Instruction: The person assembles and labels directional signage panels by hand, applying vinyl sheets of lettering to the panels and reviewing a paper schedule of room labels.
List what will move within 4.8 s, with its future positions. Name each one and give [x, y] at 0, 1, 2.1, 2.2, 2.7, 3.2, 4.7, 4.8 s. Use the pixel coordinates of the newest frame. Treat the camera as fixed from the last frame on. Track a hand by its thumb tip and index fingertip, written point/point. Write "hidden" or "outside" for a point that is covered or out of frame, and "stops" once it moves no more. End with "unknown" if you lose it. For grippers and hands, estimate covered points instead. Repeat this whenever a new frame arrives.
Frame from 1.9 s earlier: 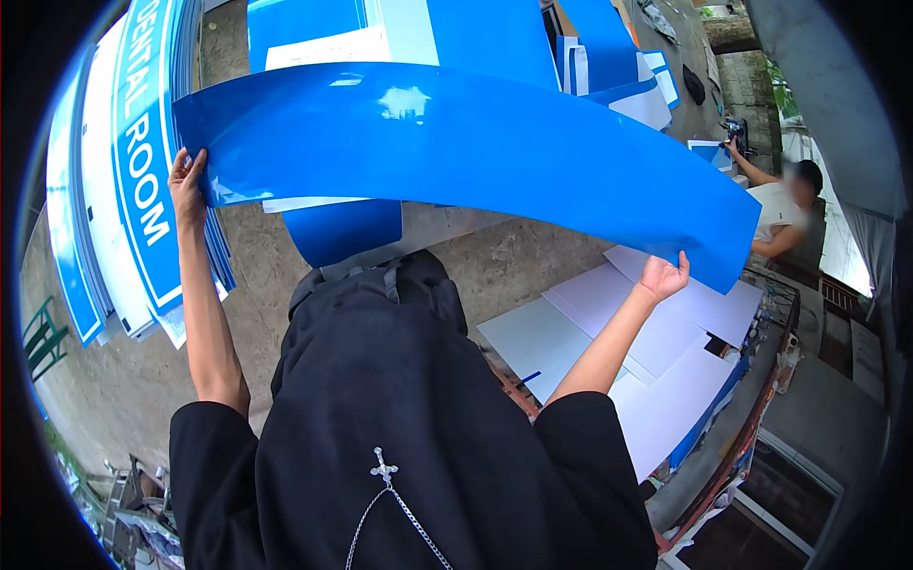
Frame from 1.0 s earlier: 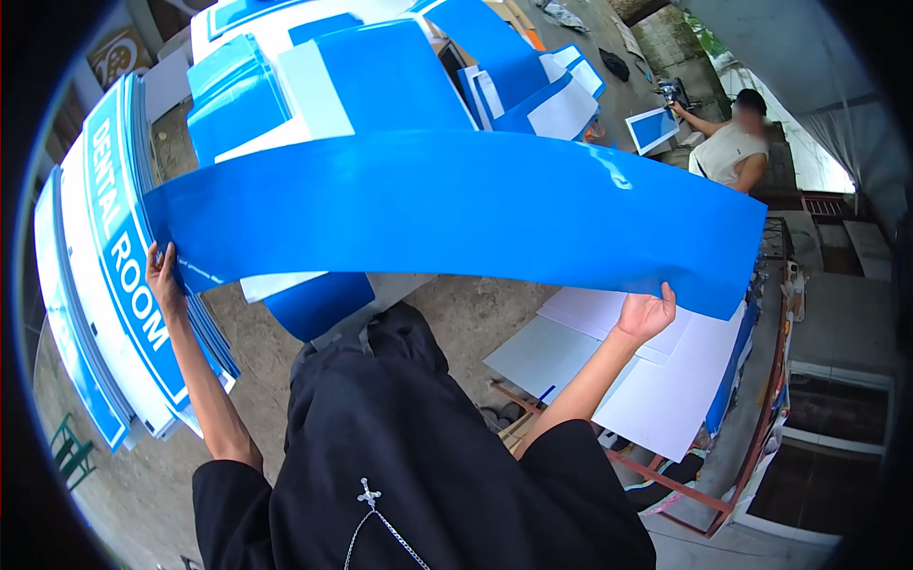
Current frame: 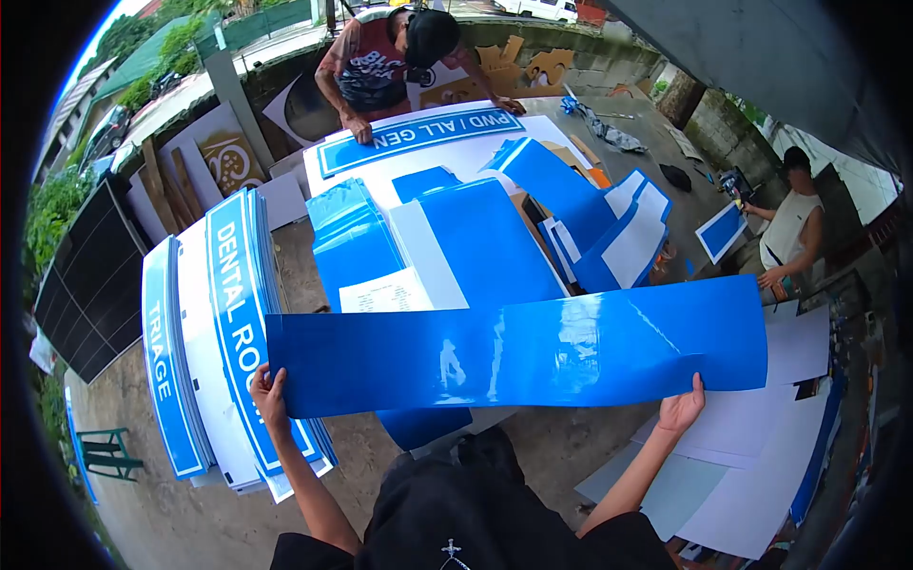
long blue vinyl sheet: [514, 353] [464, 283] [488, 249] stops
yellow pencil: hidden hidden hidden [366, 415] [358, 344] [377, 342] [347, 361] [346, 370]
left hand: [282, 370]/[278, 365] [371, 145]/[370, 138] [362, 417]/[366, 415] [354, 404]/[362, 405] [359, 334]/[360, 335] [375, 333]/[371, 333] [360, 349]/[353, 353] [360, 356]/[352, 360]
right hand: [697, 377]/[698, 356] [624, 429]/[613, 418] [474, 408]/[467, 409] [464, 407]/[461, 409] [389, 359]/[383, 337] [394, 361]/[385, 336] stops

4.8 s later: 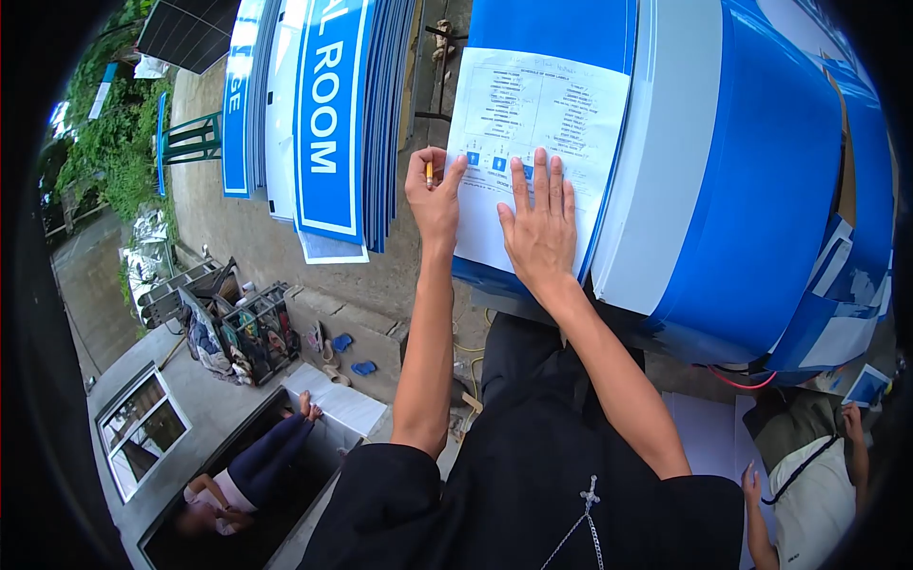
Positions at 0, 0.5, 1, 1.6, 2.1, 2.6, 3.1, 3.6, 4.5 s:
yellow pencil: [429, 171] [426, 203] [360, 358] [493, 400] [450, 211] [498, 189] [503, 184] [487, 183] [470, 161]
left hand: [464, 160]/[449, 158] [456, 194]/[444, 192] [370, 396]/[347, 388] [487, 469]/[490, 463] [418, 214]/[468, 202] [507, 177]/[496, 167] [510, 173]/[502, 165] [493, 174]/[489, 167] [468, 138]/[471, 159]
right hand: [505, 207]/[520, 161] [502, 223]/[509, 179] stops

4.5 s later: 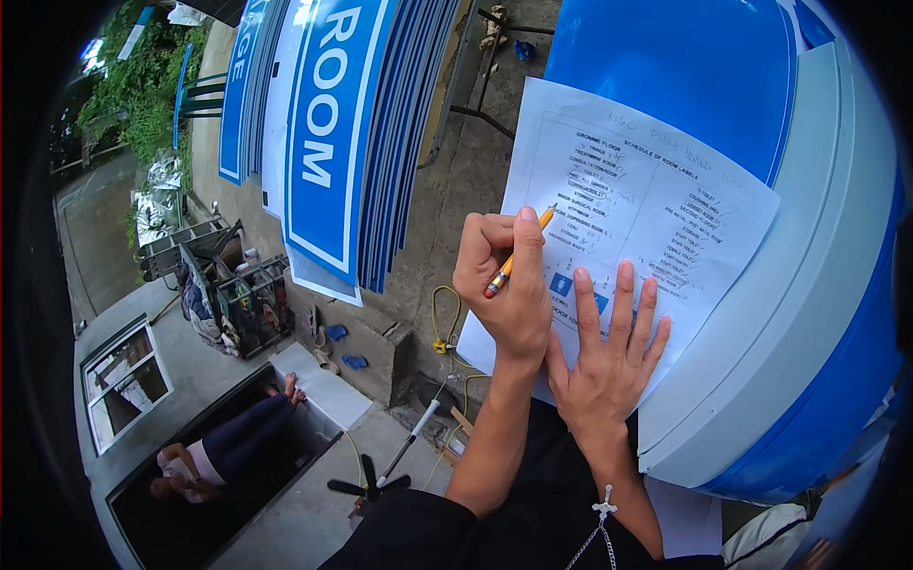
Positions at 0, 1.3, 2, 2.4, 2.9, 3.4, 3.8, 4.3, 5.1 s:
printed paper room schedule: [616, 239] [616, 239] [616, 239] [616, 239] [616, 239] [616, 239] [616, 239] [578, 255] [334, 216]
yellow pencil: [521, 251] [535, 260] [564, 273] [553, 275] [526, 265] [517, 252] [396, 242] [440, 247] [230, 263]
left hand: [525, 210]/[522, 246] [540, 223]/[540, 258] [578, 236]/[567, 269] [564, 234]/[555, 271] [523, 226]/[521, 269] [511, 214]/[510, 256] [384, 223]/[426, 222] [501, 245]/[450, 257] [244, 238]/[236, 261]
right hand: [553, 329]/[579, 275] [563, 329]/[601, 270] [564, 327]/[599, 269] [565, 328]/[600, 270] [564, 327]/[599, 269] [562, 327]/[599, 269] [558, 338]/[612, 289] [581, 376]/[618, 363] [518, 383]/[603, 391]

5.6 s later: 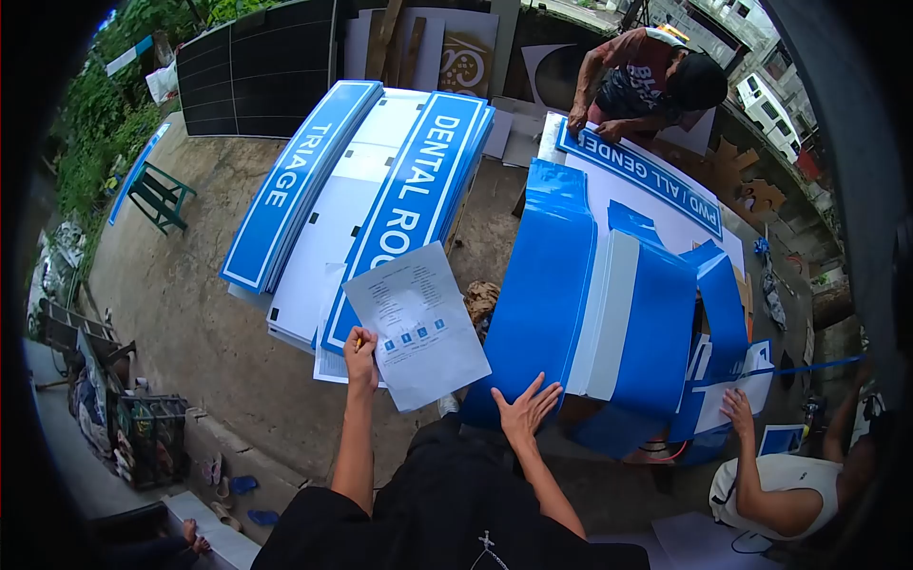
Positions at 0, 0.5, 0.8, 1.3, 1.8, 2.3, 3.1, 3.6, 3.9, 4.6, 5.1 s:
long blue vinyl sheet: [542, 306] [549, 280] [549, 278] [556, 272] [598, 324] [614, 342] [651, 370] [634, 362] [609, 349] [528, 329] [449, 338]
printed paper room schedule: [417, 326] [517, 372] [522, 368] [522, 363] [534, 357] [519, 361] [576, 353] [615, 370] stops
yellow pencil: [357, 343] [464, 360] [463, 364] [459, 361] [467, 351] [440, 349] [501, 323] [539, 368] [540, 361] [486, 325] [281, 345]
left hand: [377, 334]/[368, 340] [487, 361]/[470, 362] [486, 361]/[471, 364] [482, 359]/[467, 361] [489, 349]/[475, 352] [460, 348]/[449, 351] [518, 329]/[508, 328] [559, 366]/[546, 370] [565, 363]/[547, 361] [524, 352]/[487, 334] [308, 408]/[276, 362]
right hand: [497, 391]/[547, 374] [531, 391]/[556, 386] [534, 392]/[552, 390] [557, 403]/[562, 401] [614, 419]/[618, 419] [674, 427]/[677, 427] [678, 435]/[681, 436] [662, 431]/[663, 420] [678, 419]/[646, 401] [585, 300]/[548, 285] [673, 260]/[651, 231]

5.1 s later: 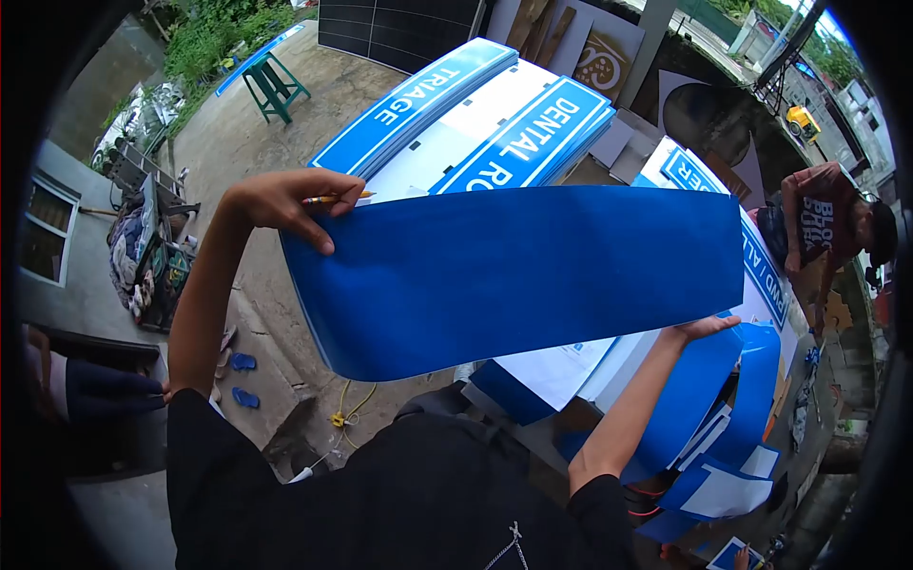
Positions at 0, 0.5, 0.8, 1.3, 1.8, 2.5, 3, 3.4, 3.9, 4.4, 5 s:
long blue vinyl sheet: [492, 278] [522, 301] [586, 359] [643, 424] [686, 468] [726, 412] [841, 407] [871, 435] hidden hidden [844, 467]
yellow pencil: [340, 198] [399, 157] [491, 166] [638, 236] [702, 293] [760, 280] [830, 319] [876, 353] hidden hidden [859, 395]
left hand: [335, 261]/[328, 212] [405, 208]/[399, 183] [488, 225]/[481, 189] [620, 296]/[619, 253] [676, 335]/[683, 299] [745, 315]/[745, 290] [877, 314]/[885, 278] unknown
right hand: [728, 306]/[718, 269] [767, 459]/[774, 427] [742, 553]/[758, 532] outside outside outside unknown

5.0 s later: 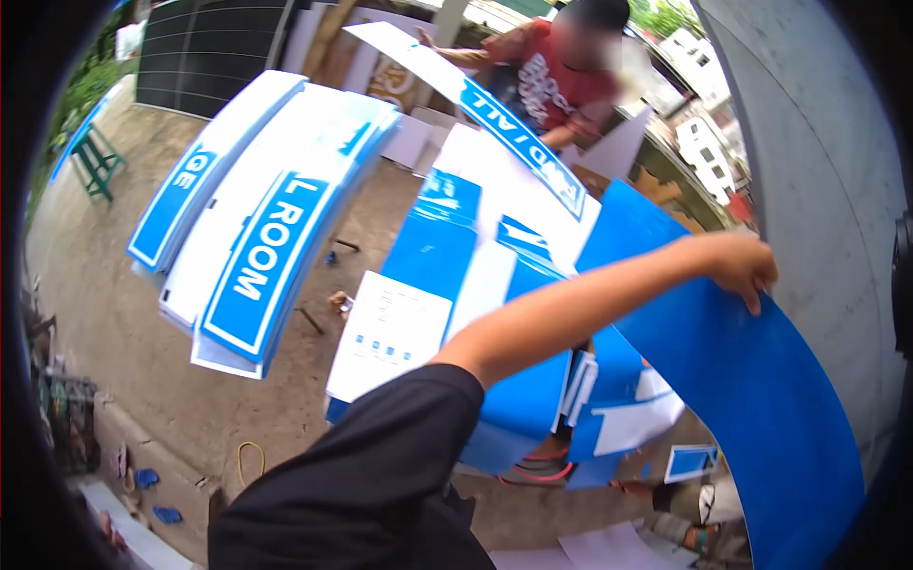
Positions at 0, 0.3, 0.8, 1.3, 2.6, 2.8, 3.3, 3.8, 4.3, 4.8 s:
long blue vinyl sheet: [742, 370] [637, 437] [419, 387] [490, 457] [489, 448] [511, 455] [604, 469] [579, 470] [613, 505] [596, 461]
yellow pencil: [720, 313] [668, 342] [558, 397] [568, 401] [197, 188] [231, 187] [476, 326] [533, 366] [538, 404] [601, 346]
left hand: [751, 315]/[746, 284] [653, 391]/[649, 370] [539, 444]/[537, 430] [550, 446]/[543, 431] [216, 183]/[210, 186] [255, 191]/[246, 197] [492, 345]/[480, 342] [545, 399]/[539, 382] [529, 429]/[532, 419] [577, 384]/[574, 366]

